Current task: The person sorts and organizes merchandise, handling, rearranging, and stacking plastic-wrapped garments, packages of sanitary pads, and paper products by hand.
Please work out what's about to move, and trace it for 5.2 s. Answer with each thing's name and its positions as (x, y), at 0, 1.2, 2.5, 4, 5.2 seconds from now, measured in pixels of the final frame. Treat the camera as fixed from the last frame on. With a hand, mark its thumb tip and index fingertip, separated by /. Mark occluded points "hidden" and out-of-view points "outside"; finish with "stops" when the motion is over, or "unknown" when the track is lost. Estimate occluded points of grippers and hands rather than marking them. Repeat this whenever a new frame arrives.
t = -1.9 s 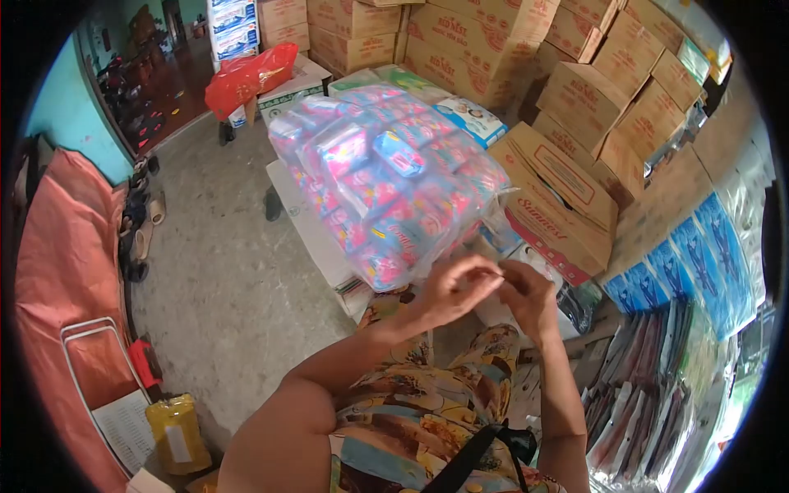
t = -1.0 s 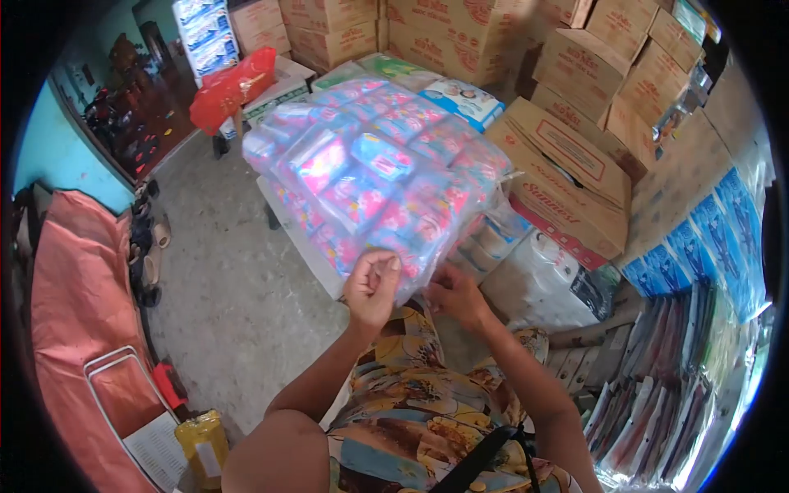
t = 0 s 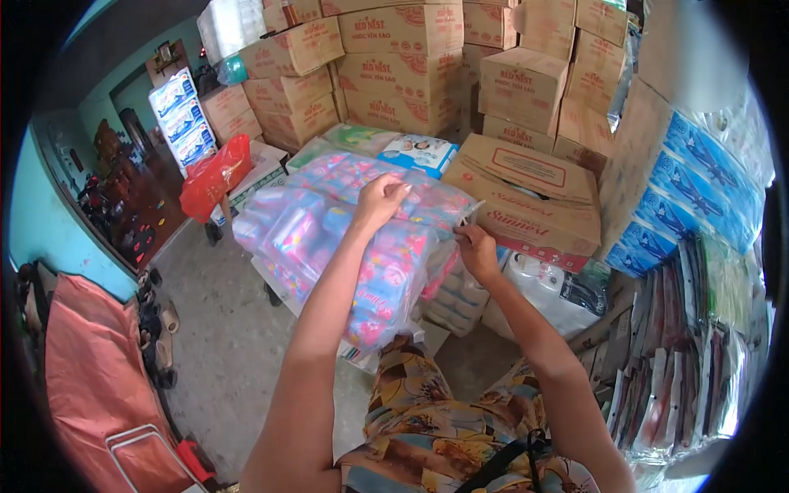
slim blue floral bundle of sanitary pads: (394, 187) (443, 219) (442, 208) (613, 162) (569, 207)
left hand: (409, 189)/(403, 190) (424, 212)/(406, 200) (399, 208)/(401, 182) (530, 158)/(557, 196) (542, 241)/(550, 222)
right hand: (460, 236)/(458, 228) (509, 285)/(499, 280) (492, 218)/(479, 215) (664, 146)/(651, 136) (556, 240)/(559, 241)

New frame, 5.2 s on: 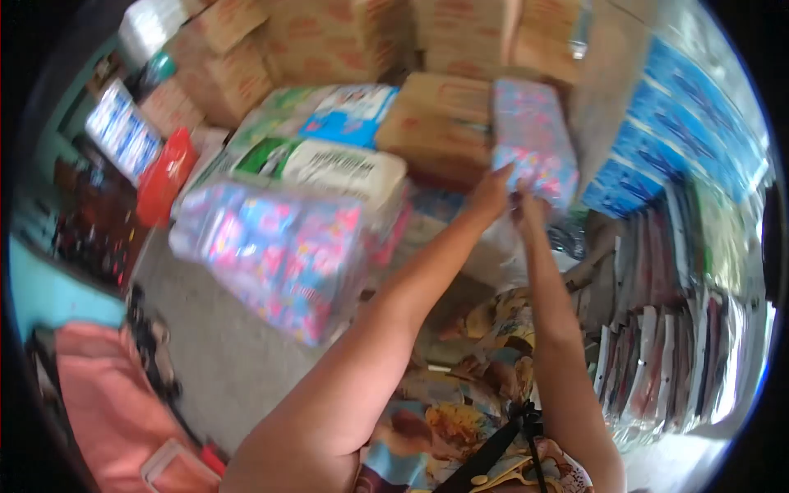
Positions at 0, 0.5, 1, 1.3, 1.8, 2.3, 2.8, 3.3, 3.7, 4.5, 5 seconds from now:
large blue floral bag of sanitary pads: (274, 253) (274, 253) (269, 252) (270, 248) (268, 253) (273, 250) (262, 261) (304, 232) (449, 129) (549, 134) (544, 124)
left hand: (500, 187)/(508, 164) (438, 272)/(443, 265) (225, 297)/(213, 290) (247, 304)/(259, 284) (244, 303)/(259, 280) (213, 263)/(227, 253) (207, 273)/(214, 256) (222, 234)/(234, 218) (371, 78)/(385, 69) (551, 142)/(539, 122) (542, 140)/(528, 119)
right hand: (519, 182)/(523, 182) (430, 241)/(425, 247) (354, 230)/(356, 231) (343, 218)/(367, 202) (336, 257)/(354, 231) (325, 258)/(344, 243) (320, 277)/(342, 237) (414, 280)/(420, 226) (579, 219)/(587, 187) (572, 173)/(597, 181) (568, 158)/(579, 146)

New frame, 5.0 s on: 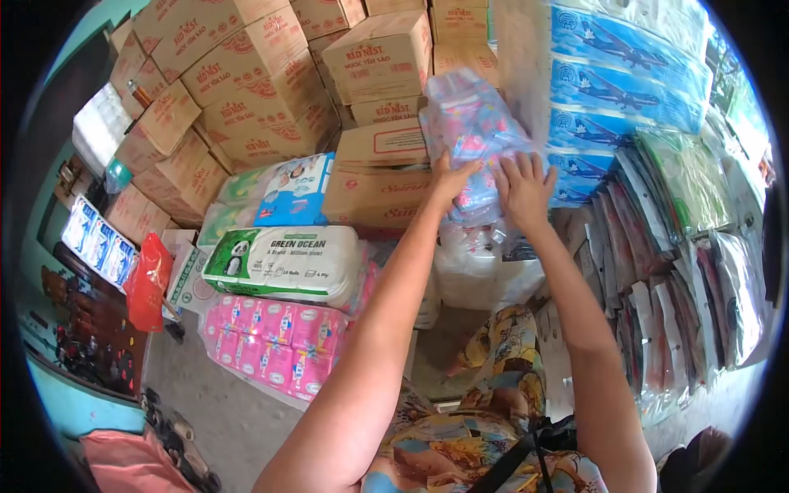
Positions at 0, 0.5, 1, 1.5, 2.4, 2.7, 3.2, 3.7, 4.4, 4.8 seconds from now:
pink bundle of sanitary pads: (284, 345) (284, 345) (284, 345) (284, 345) (271, 346) (274, 359) (278, 364) (267, 362) (357, 193) (376, 162)
left hand: (476, 163)/(457, 146) (489, 340)/(487, 319) (220, 453)/(256, 446) (199, 477)/(217, 473) (206, 425)/(206, 413) (250, 391)/(261, 380) (254, 387)/(260, 376) (236, 396)/(237, 378) (314, 172)/(324, 170) (387, 201)/(375, 179)
right hand: (503, 173)/(510, 156) (503, 170)/(507, 160) (509, 177)/(514, 165) (441, 257)/(443, 237) (314, 339)/(318, 338) (316, 367)/(313, 360) (349, 326)/(346, 333) (324, 392)/(319, 361) (391, 214)/(396, 214) (392, 193)/(399, 175)

